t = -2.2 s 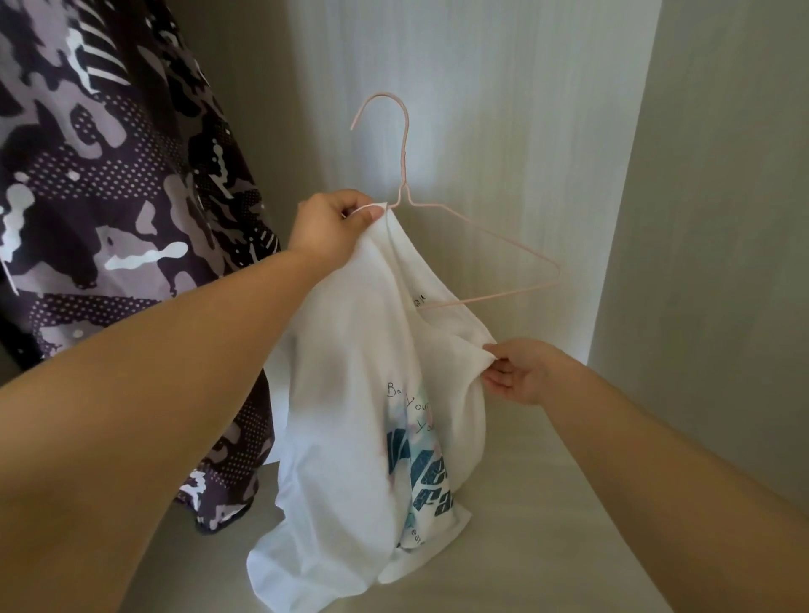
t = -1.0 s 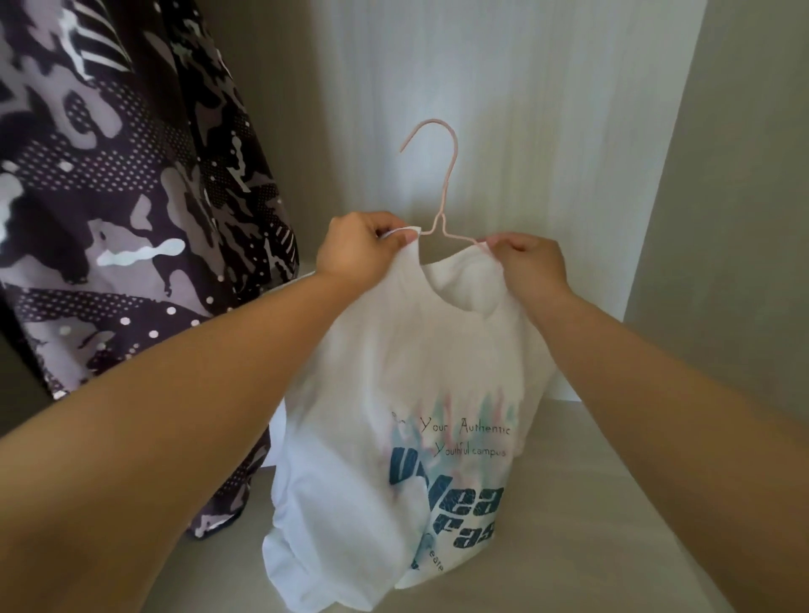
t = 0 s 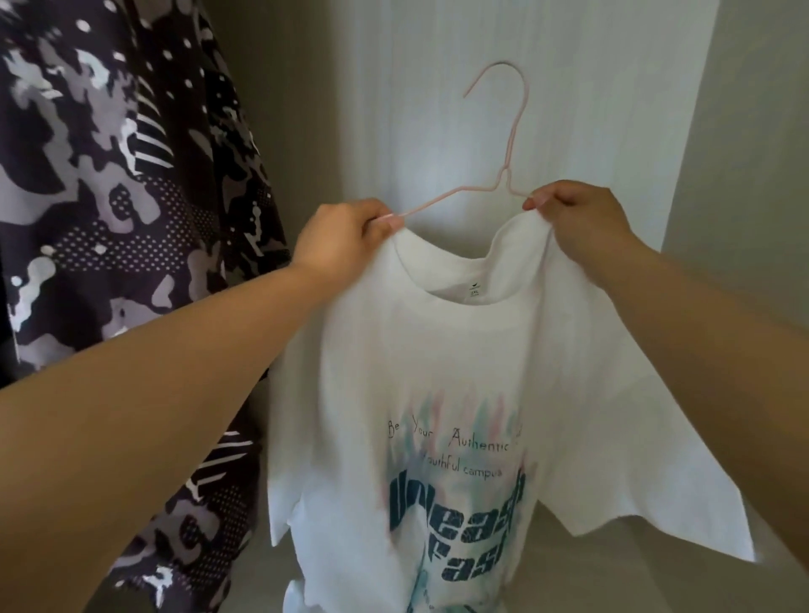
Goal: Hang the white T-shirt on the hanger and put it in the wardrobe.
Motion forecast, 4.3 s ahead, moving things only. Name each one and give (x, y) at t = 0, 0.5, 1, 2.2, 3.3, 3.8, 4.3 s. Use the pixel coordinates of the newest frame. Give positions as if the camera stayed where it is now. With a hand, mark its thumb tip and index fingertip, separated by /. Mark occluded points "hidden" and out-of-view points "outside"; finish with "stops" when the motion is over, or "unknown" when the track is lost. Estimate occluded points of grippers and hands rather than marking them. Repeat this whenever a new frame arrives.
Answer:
white printed T-shirt: (449, 423) (436, 414) (444, 391) (434, 237) (426, 88) (417, 34) (371, 62)
pink wire hanger: (502, 192) (435, 168) (456, 126) outside outside outside outside
left hand: (391, 212)/(389, 227) (336, 198)/(336, 217) (348, 157)/(347, 181) (537, 165)/(441, 47) outside outside outside
right hand: (540, 195)/(522, 204) (560, 209)/(557, 240) (548, 159)/(566, 203) outside outside unknown

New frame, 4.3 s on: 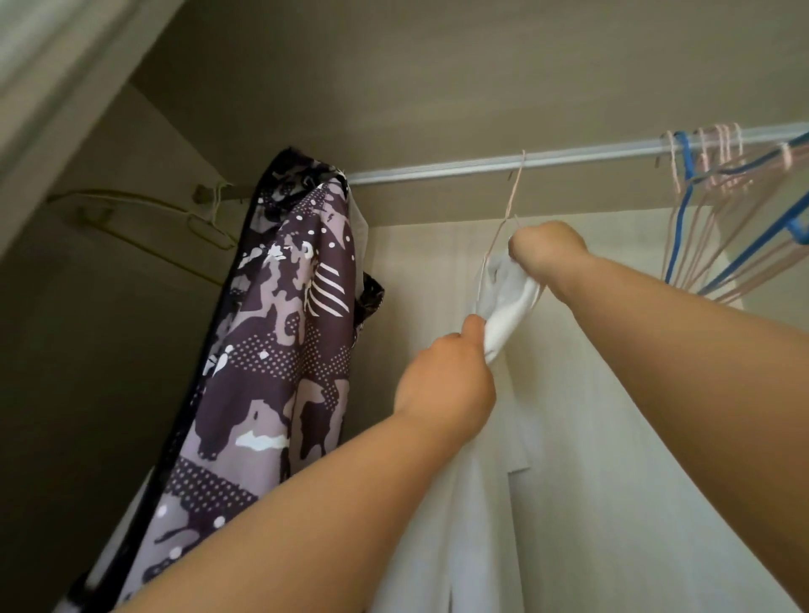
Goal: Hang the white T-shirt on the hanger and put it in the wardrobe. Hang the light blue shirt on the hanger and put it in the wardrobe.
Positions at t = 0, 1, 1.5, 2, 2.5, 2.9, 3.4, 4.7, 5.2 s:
white printed T-shirt: (470, 468) (338, 471) (320, 482) outside hidden hidden hidden hidden hidden
pink wire hanger: (508, 219) (383, 218) hidden hidden hidden hidden hidden hidden hidden
left hand: (466, 358)/(470, 340) (351, 375)/(356, 315) (319, 597)/(320, 500) unknown
right hand: (521, 245)/(514, 261) (328, 227)/(331, 246) (346, 528)/(365, 478) unknown

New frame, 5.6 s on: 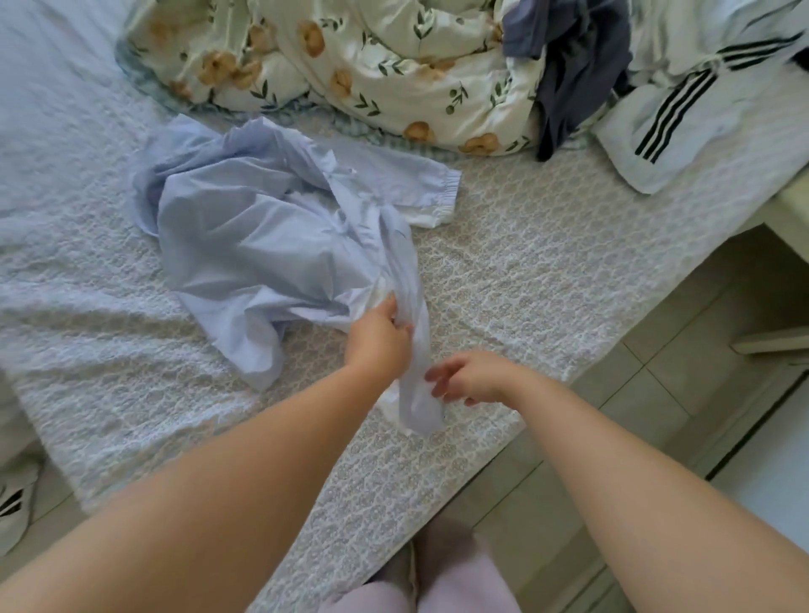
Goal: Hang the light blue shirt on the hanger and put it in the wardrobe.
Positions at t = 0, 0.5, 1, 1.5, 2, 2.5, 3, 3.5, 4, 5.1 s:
light blue shirt: (291, 240) (339, 292) (356, 316) (408, 350) (477, 366) (480, 382) (526, 416) (524, 432) (595, 455) hidden
left hand: (402, 319)/(405, 308) (479, 371)/(469, 400) (485, 372)/(470, 334) (485, 363)/(478, 358) (488, 400)/(476, 390) (589, 398)/(572, 388) (490, 391)/(469, 395) (601, 395)/(580, 384) (589, 405)/(570, 395) unknown
right hand: (447, 388)/(424, 386) (477, 335)/(470, 336) (513, 353)/(501, 386) (564, 392)/(559, 397) (677, 435)/(659, 423) (580, 412)/(580, 376) (735, 389)/(717, 387) (632, 390)/(613, 379) (757, 391)/(759, 395) unknown

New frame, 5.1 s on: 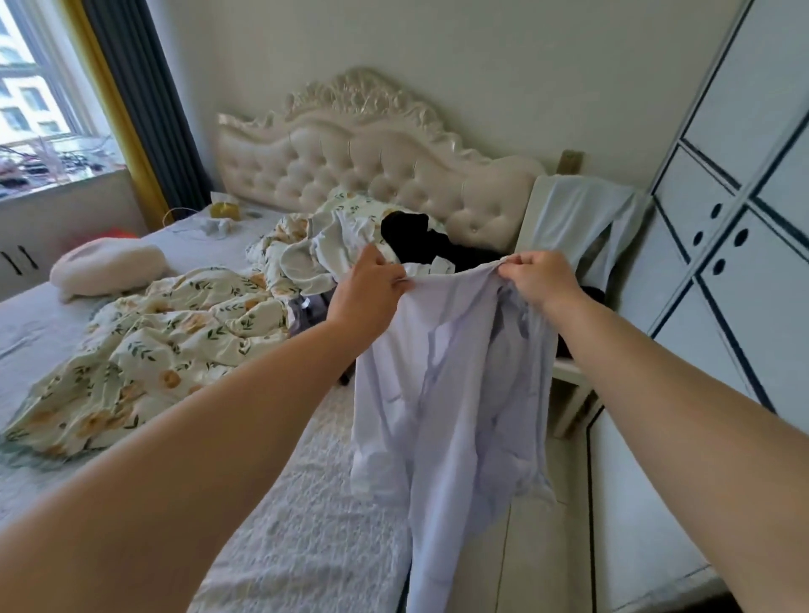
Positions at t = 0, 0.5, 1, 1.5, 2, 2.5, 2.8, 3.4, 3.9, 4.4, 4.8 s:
light blue shirt: (453, 398) (500, 418) (547, 461) (630, 528) outside hidden hidden hidden hidden hidden hidden
left hand: (406, 275)/(397, 288) (435, 227)/(431, 253) (381, 222)/(380, 227) (742, 236)/(740, 274) outside unknown
right hand: (498, 267)/(494, 273) (658, 262)/(636, 235) outside outside outside unknown

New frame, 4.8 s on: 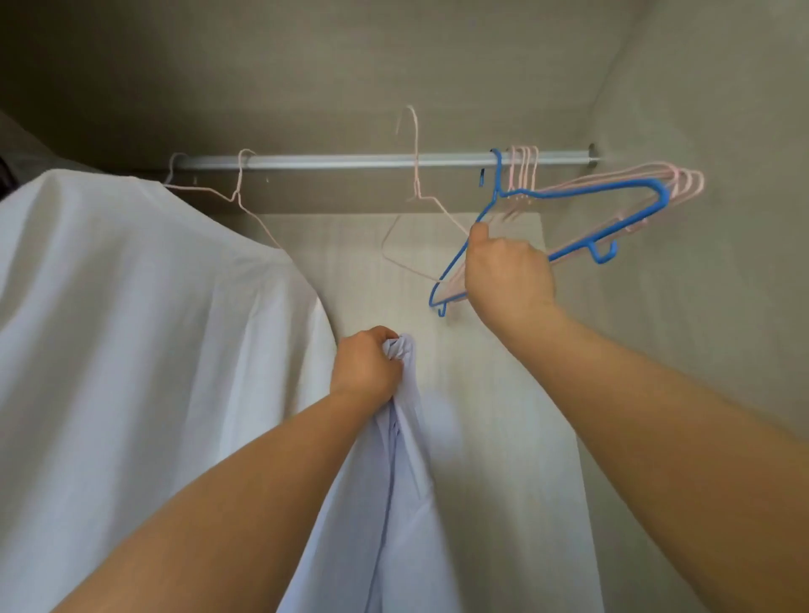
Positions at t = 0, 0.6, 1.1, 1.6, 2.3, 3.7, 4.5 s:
light blue shirt: (386, 506) outside outside hidden outside outside outside
pink wire hanger: (423, 209) (413, 604) outside outside outside outside outside
left hand: (392, 355)/(397, 339) outside outside outside outside outside outside
right hand: (491, 262)/(485, 236) outside outside outside outside outside outside

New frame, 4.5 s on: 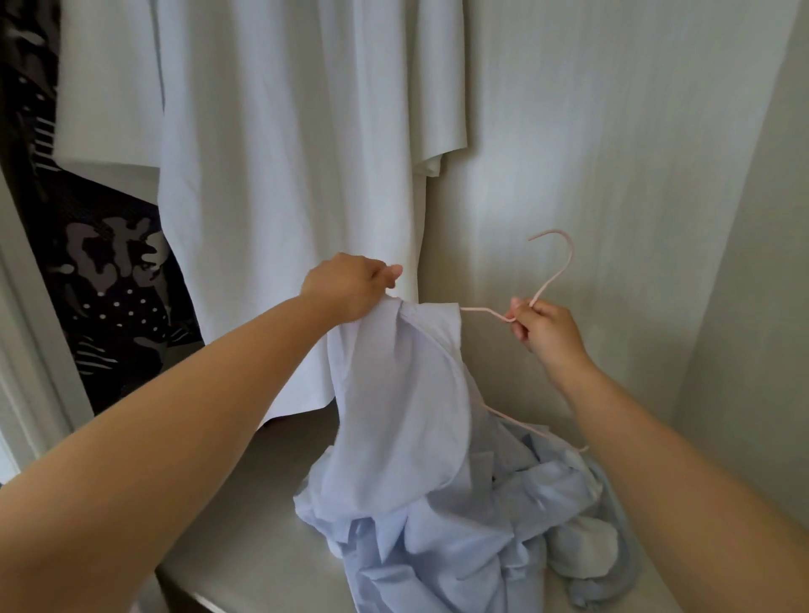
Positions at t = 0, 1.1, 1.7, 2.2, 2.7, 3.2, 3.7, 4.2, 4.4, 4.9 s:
light blue shirt: (436, 474) (398, 468) (388, 484) (396, 483) (399, 475) (408, 483) (420, 487) (409, 496) (407, 493) (416, 477)
pink wire hanger: (509, 325) (355, 285) (389, 366) (399, 363) (375, 387) (308, 318) (400, 335) (381, 331) (377, 331) (348, 332)
left hand: (395, 266)/(389, 288) (331, 285)/(340, 296) (362, 357)/(366, 354) (379, 359)/(385, 357) (352, 385)/(355, 386) (284, 328)/(289, 312) (395, 363)/(388, 350) (370, 360)/(371, 352) (366, 364)/(371, 354) (342, 365)/(350, 337)
right hand: (513, 298)/(505, 322) (441, 399)/(438, 405) (418, 352)/(415, 355) (426, 407)/(401, 390) (457, 325)/(457, 323) (477, 380)/(474, 376) (402, 362)/(404, 355) (421, 413)/(412, 422) (430, 399)/(436, 402) (491, 350)/(479, 358)

